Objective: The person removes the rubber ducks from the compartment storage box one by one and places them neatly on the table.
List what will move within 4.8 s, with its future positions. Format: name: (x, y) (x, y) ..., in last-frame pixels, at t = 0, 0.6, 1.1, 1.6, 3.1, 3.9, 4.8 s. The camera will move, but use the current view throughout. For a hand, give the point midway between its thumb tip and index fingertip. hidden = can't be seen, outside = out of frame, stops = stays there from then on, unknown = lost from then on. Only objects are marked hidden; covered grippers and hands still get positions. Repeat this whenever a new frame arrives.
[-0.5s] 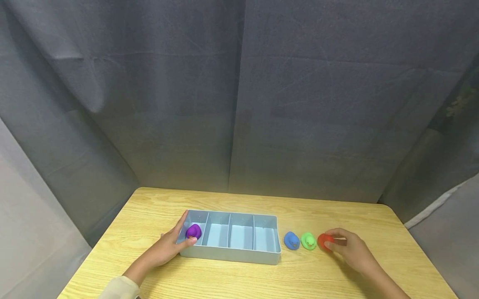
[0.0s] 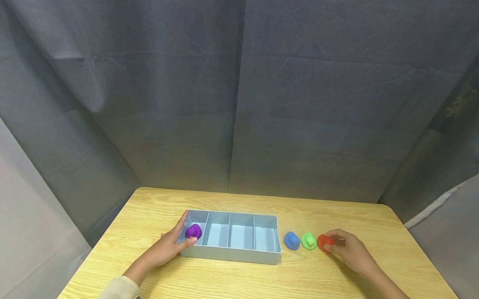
right hand: (328, 239) (328, 231) (319, 223) (303, 219) (243, 220) (222, 221) (204, 224)

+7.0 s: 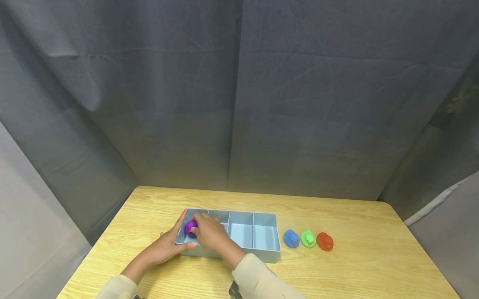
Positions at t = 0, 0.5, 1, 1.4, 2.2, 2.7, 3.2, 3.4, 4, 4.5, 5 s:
purple rubber duck: (192, 228) (191, 229) (194, 224) (196, 221) (213, 217) (228, 215) (240, 216) (246, 217) (260, 219) (277, 219) (296, 221)
right hand: (200, 225) (199, 224) (202, 220) (206, 217) (222, 215) (235, 210) (248, 212) (252, 212) (267, 215) (284, 214) (303, 216)

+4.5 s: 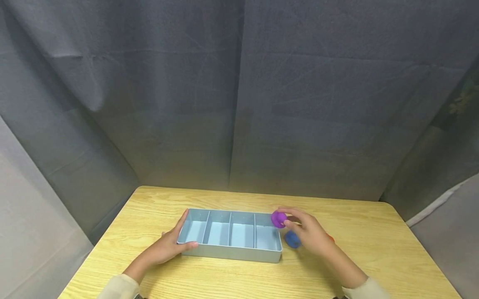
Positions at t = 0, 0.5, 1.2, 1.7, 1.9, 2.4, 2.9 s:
purple rubber duck: (278, 219) (298, 221) (330, 228) (343, 237) (344, 240) stops
right hand: (286, 214) (305, 216) (336, 224) (349, 231) (349, 234) (347, 238) (347, 238)

